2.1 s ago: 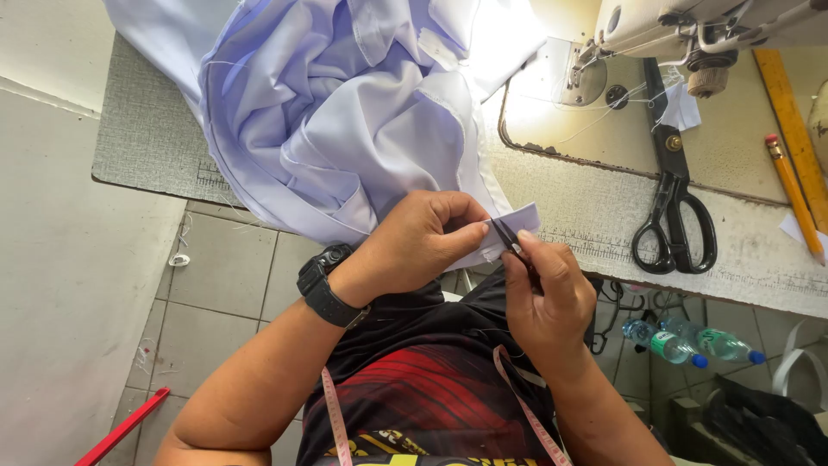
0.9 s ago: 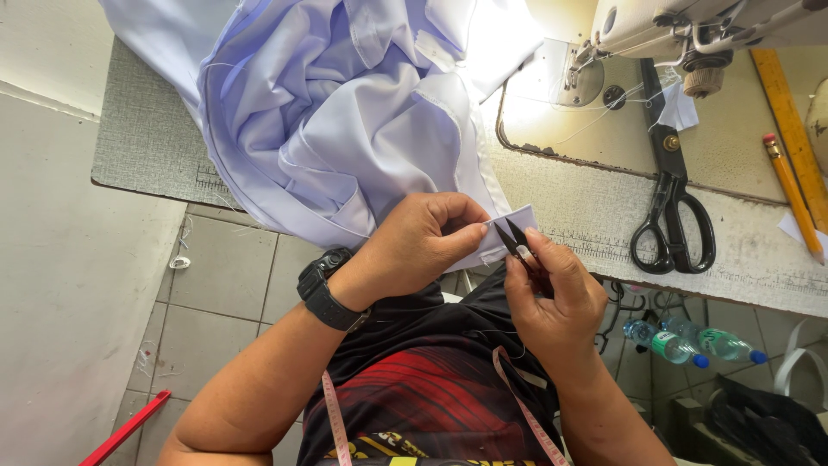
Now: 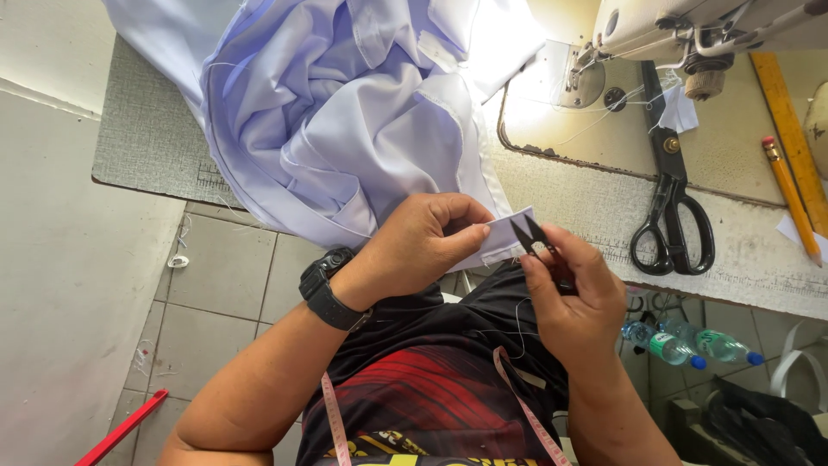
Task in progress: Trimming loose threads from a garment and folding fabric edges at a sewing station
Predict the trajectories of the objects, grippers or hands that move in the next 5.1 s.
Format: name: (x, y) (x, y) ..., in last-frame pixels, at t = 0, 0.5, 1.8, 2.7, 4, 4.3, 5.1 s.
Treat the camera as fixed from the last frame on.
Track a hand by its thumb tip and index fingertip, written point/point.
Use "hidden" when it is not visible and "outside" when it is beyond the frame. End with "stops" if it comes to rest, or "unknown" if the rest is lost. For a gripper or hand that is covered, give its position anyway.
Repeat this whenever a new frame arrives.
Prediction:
red-handled thread snips: (541, 250) (528, 252) (536, 242) (530, 253) (536, 252) (532, 253) (521, 251)
right hand: (526, 259)/(550, 229) (518, 257)/(533, 230) (530, 256)/(530, 224) (521, 258)/(536, 231) (525, 258)/(544, 232) (521, 258)/(540, 231) (510, 260)/(527, 229)

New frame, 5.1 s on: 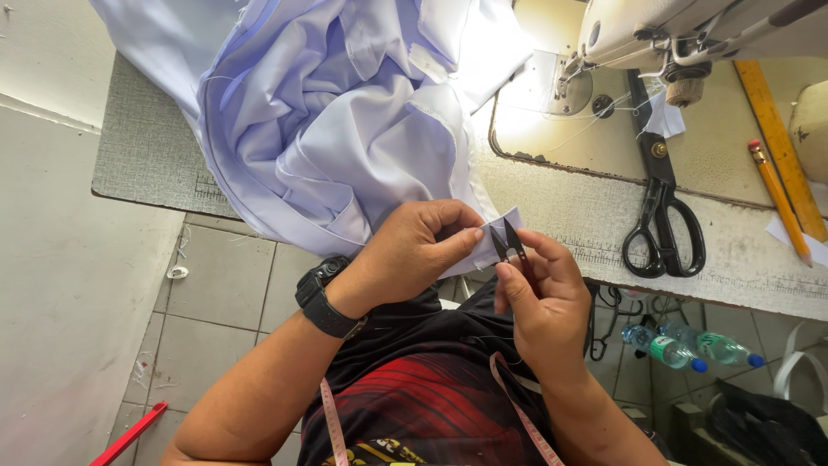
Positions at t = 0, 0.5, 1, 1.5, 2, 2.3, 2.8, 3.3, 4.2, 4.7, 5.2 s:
pale lavender garment: (343, 127) (344, 126) (329, 91) (323, 92) (325, 95) (324, 109) (339, 116) (352, 109) (358, 104) (355, 110) (354, 112)
red-handled thread snips: (515, 256) (527, 260) (741, 201) (752, 209) (752, 209) (752, 209) (752, 209) (751, 198) (539, 276) (534, 257) (534, 254)
left hand: (477, 233)/(487, 237) (479, 236)/(485, 241) (478, 238)/(473, 253) (482, 250)/(485, 258) (485, 244)/(487, 255) (483, 237)/(482, 251) (472, 250)/(481, 235) (493, 227)/(484, 241) (483, 232)/(476, 247) stops
right hand: (503, 266)/(518, 235) (526, 275)/(529, 243) (732, 194)/(760, 173) (508, 255)/(505, 254) (489, 263)/(503, 276) (522, 238)/(528, 236) (513, 234)/(524, 234) (737, 201)/(744, 190) (525, 294)/(529, 266) (522, 276)/(525, 254) (524, 275)/(525, 255)

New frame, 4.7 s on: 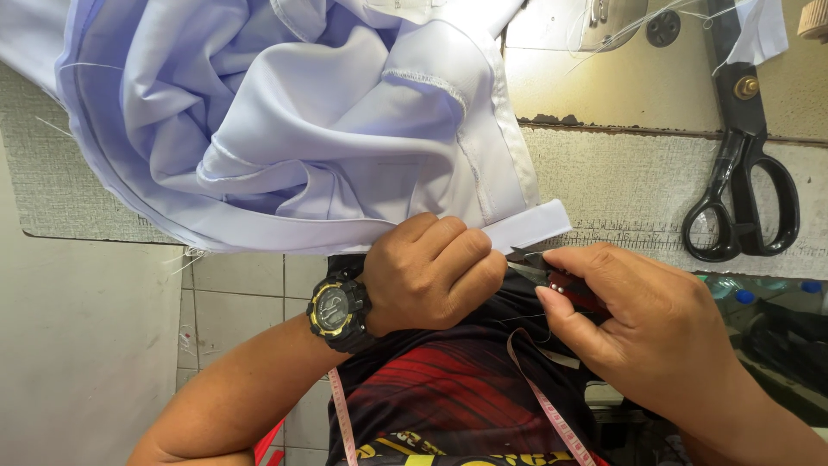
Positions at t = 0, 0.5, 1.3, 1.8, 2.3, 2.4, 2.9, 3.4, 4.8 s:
pale lavender garment: (295, 104) (295, 107) (288, 112) (298, 102) (292, 106) (291, 107) (273, 105) (279, 100) (305, 81)
red-handled thread snips: (563, 281) (563, 279) (755, 195) outside stops
left hand: (493, 252)/(485, 265) (493, 253)/(485, 265) (500, 248)/(496, 253) (500, 249)/(493, 262) (502, 245)/(480, 259) (501, 247)/(469, 259) (489, 237)/(470, 238) (489, 224)/(468, 228) (516, 254)/(525, 236)

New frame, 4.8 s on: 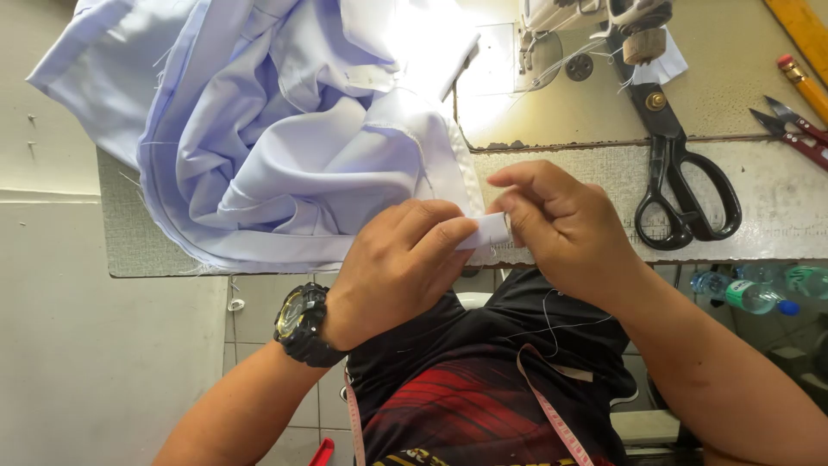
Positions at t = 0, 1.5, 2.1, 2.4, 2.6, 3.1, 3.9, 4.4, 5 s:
pale lavender garment: (300, 132) (287, 129) (282, 130) (296, 147) (290, 157) (290, 157) (290, 164) (290, 152) (293, 156)
left hand: (470, 243)/(473, 226) (427, 177)/(441, 171) (454, 218)/(446, 221) (468, 246)/(458, 255) (464, 251)/(463, 260) (453, 264)/(462, 263) (460, 242)/(453, 260) (461, 224)/(451, 224) (454, 253)/(464, 258)
right hand: (510, 200)/(491, 184) (472, 209)/(463, 188) (446, 197)/(437, 145) (518, 238)/(493, 198) (497, 260)/(489, 234) (473, 227)/(471, 217) (489, 238)/(488, 236) (484, 228)/(480, 218) (470, 187)/(449, 190)

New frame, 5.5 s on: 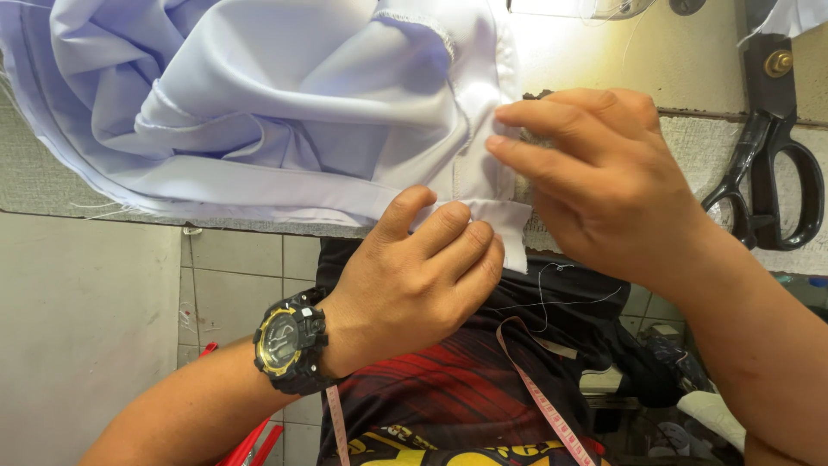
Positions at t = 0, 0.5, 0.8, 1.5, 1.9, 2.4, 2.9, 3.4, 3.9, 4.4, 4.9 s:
pale lavender garment: (265, 71) (264, 82) (273, 89) (266, 116) (268, 113) (269, 120) (269, 119) (270, 121) (269, 124) (267, 130) (291, 99)
left hand: (484, 243)/(488, 245) (491, 231)/(493, 240) (498, 220)/(482, 227) (483, 205)/(475, 210) (485, 206)/(470, 217) (481, 206)/(472, 229) (468, 204)/(474, 204) (481, 215)/(484, 202) (480, 216)/(482, 200) (493, 224)/(487, 202) (494, 222)/(495, 211)
right hand: (532, 157)/(498, 152) (515, 266)/(530, 220) (518, 227)/(532, 204) (518, 200)/(513, 201) (518, 216)/(522, 205) (512, 221)/(514, 212) (511, 222)/(513, 210) (510, 224)/(516, 208) (530, 228)/(531, 221) (564, 225)/(565, 222) outside

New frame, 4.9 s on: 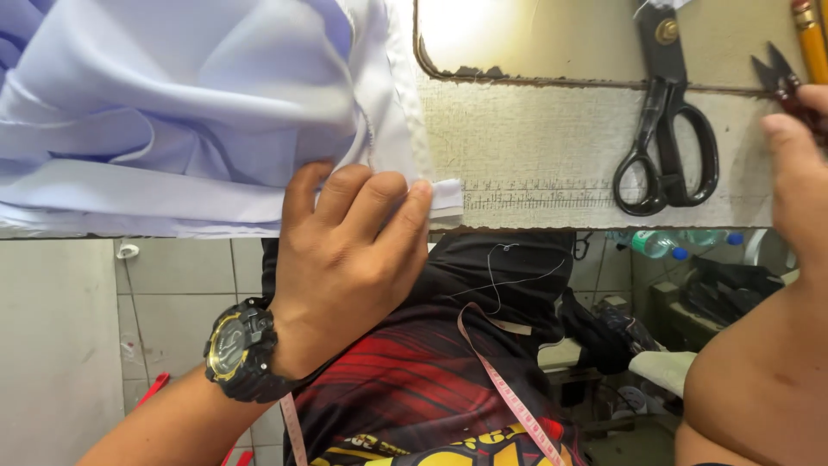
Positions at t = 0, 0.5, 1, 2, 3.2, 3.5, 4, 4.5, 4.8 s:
pale lavender garment: (188, 84) (120, 51) (131, 63) (158, 125) (185, 50) (206, 12) outside outside outside
red-handled thread snips: (794, 98) (778, 92) (567, 194) (504, 203) (538, 158) (554, 121) (573, 61) hidden hidden
left hand: (426, 204)/(425, 192) (423, 212)/(429, 196) (424, 213)/(429, 192) (412, 210)/(422, 191) (464, 223)/(471, 142) (480, 190)/(488, 101) (489, 142)/(500, 36) (484, 127)/(494, 20) (483, 124)/(492, 12)
right hand: (773, 114)/(803, 82) (800, 100)/(780, 82) (564, 207)/(564, 188) (498, 207)/(496, 187) (532, 161)/(534, 139) (551, 121)/(552, 101) (569, 67)/(571, 35) (734, 85)/(720, 38) (749, 30)/outside

